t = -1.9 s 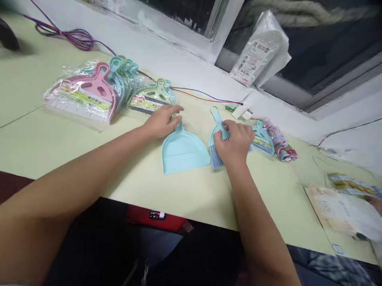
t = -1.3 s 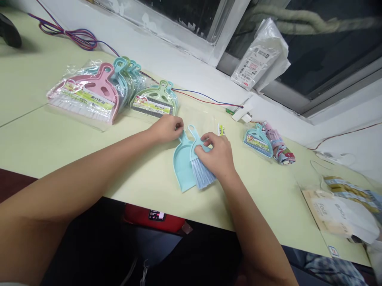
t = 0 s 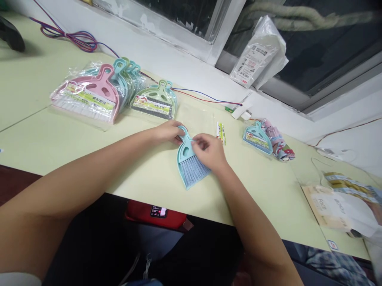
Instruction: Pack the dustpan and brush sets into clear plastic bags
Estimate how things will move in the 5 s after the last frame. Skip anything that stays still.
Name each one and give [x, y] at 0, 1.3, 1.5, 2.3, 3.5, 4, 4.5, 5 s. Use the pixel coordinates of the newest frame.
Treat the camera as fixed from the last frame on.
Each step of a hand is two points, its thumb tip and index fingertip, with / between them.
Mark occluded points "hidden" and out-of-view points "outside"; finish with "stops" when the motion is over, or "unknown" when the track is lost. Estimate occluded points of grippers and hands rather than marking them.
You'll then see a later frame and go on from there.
light blue dustpan: [189, 164] [217, 123] [234, 128] [234, 130] [226, 136] stops
light blue hand brush: [189, 157] [214, 121] [230, 126] [231, 130] [223, 135] stops
clear plastic bag: [198, 121] [198, 121] [198, 121] [191, 127] [182, 131] stops
left hand: [188, 137]/[188, 134] [183, 110]/[185, 111] [191, 130]/[191, 126] [187, 134]/[186, 135] [191, 144]/[187, 146] [196, 144]/[189, 141] stops
right hand: [195, 143]/[193, 141] [228, 125]/[227, 128] [242, 128]/[242, 130] [242, 132]/[245, 135] [236, 138]/[239, 138] stops

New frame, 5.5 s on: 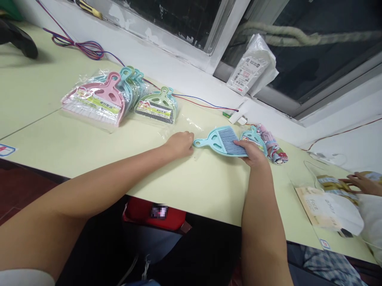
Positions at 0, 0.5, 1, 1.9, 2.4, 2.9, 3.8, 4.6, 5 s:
light blue dustpan: [223, 141] [228, 141] [228, 142] [212, 135] [212, 135] [209, 134] [204, 131] [202, 129] [198, 128]
light blue hand brush: [220, 141] [224, 140] [225, 141] [209, 134] [209, 133] [207, 133] [203, 130] [200, 128] [195, 127]
left hand: [190, 147]/[189, 143] [191, 149]/[195, 138] [190, 141]/[194, 138] [176, 121]/[176, 119] [178, 121]/[180, 121] [182, 124]/[180, 118] [184, 117]/[182, 124] [180, 115]/[179, 119] [176, 113]/[176, 115]
right hand: [233, 142]/[236, 144] [237, 142]/[241, 144] [237, 143]/[240, 143] [221, 137]/[222, 139] [220, 136]/[221, 140] [220, 135]/[218, 137] [217, 134]/[214, 135] [219, 133]/[216, 135] [221, 134]/[219, 134]

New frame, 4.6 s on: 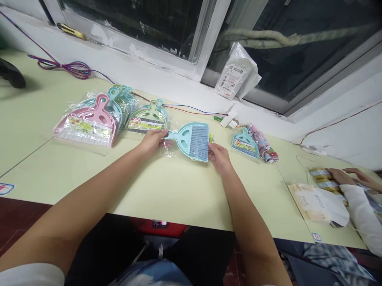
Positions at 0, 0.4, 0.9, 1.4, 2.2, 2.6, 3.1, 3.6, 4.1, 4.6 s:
light blue dustpan: [192, 141] [189, 141] [184, 134] [185, 138] [185, 141] [186, 144] [185, 146] [188, 146] [188, 148] [189, 148]
light blue hand brush: [190, 141] [186, 139] [181, 134] [183, 138] [183, 140] [184, 142] [185, 145] [186, 145] stops
yellow-green paper label: [211, 139] [210, 142] [209, 140] [208, 139] [195, 144] [198, 148] [206, 148] [203, 149] stops
left hand: [170, 130]/[169, 134] [166, 128]/[166, 131] [161, 124]/[161, 127] [164, 126]/[164, 130] [165, 129]/[167, 133] [168, 129]/[168, 133] [169, 129]/[169, 134] [170, 130]/[170, 134] stops
right hand: [209, 144]/[207, 145] [212, 143]/[210, 142] [210, 150]/[208, 148] [219, 145]/[216, 137] [207, 146]/[200, 150] [201, 151]/[206, 148] [207, 146]/[209, 148] [204, 147]/[206, 149] [204, 145]/[206, 147] [203, 145]/[205, 146]

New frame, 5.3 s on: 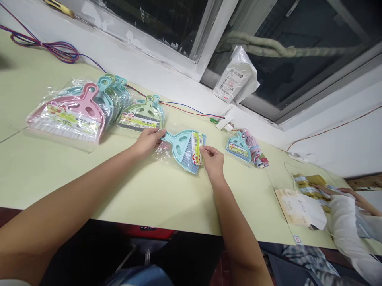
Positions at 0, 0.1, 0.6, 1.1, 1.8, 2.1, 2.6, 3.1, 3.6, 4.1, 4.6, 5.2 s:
right hand: [201, 148]/[201, 148] [201, 147]/[200, 148] [198, 148]/[198, 149] [197, 148]/[197, 150] [198, 148]/[198, 150] [197, 149]/[197, 151] [197, 149]/[196, 153] [197, 149]/[197, 152] [197, 150]/[197, 151] [194, 150]/[195, 153] [199, 149]/[198, 149] [207, 144]/[201, 147]

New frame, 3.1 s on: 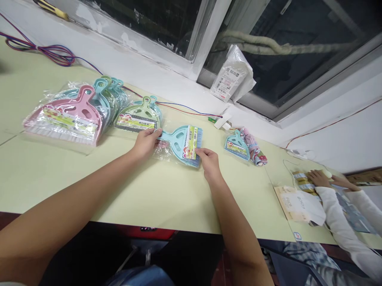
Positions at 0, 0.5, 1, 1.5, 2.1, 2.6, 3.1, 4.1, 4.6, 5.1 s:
right hand: [195, 149]/[195, 151] [195, 149]/[195, 151] [192, 150]/[192, 153] [196, 148]/[196, 149] [205, 143]/[199, 147] [204, 145]/[202, 147] [205, 145]/[203, 147] [203, 146]/[201, 147] [205, 145]/[205, 148] [221, 141]/[218, 141]

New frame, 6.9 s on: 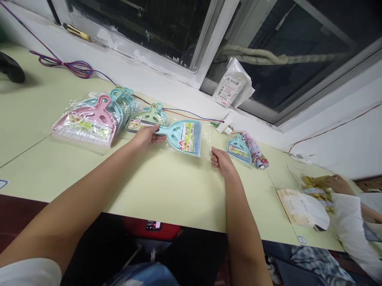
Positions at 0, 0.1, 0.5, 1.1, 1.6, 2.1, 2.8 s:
light blue dustpan: [182, 137] [180, 140] [148, 140] [144, 125] stops
light blue hand brush: [180, 136] [178, 138] [148, 138] [145, 124] stops
clear plastic bag: [183, 137] [181, 141] [149, 144] [142, 128] stops
yellow-green paper label: [187, 137] [184, 140] [148, 144] [138, 133] stops
left hand: [160, 126]/[161, 129] [159, 125]/[161, 127] [149, 109]/[146, 110] [155, 103]/[152, 103] [207, 155]/[213, 148] [160, 115]/[188, 120] [168, 120]/[191, 125]
right hand: [213, 148]/[213, 156] [213, 147]/[213, 155] [212, 149]/[212, 155] [212, 148]/[212, 155] [182, 155]/[180, 157] [187, 158]/[185, 161] [190, 157]/[182, 161]

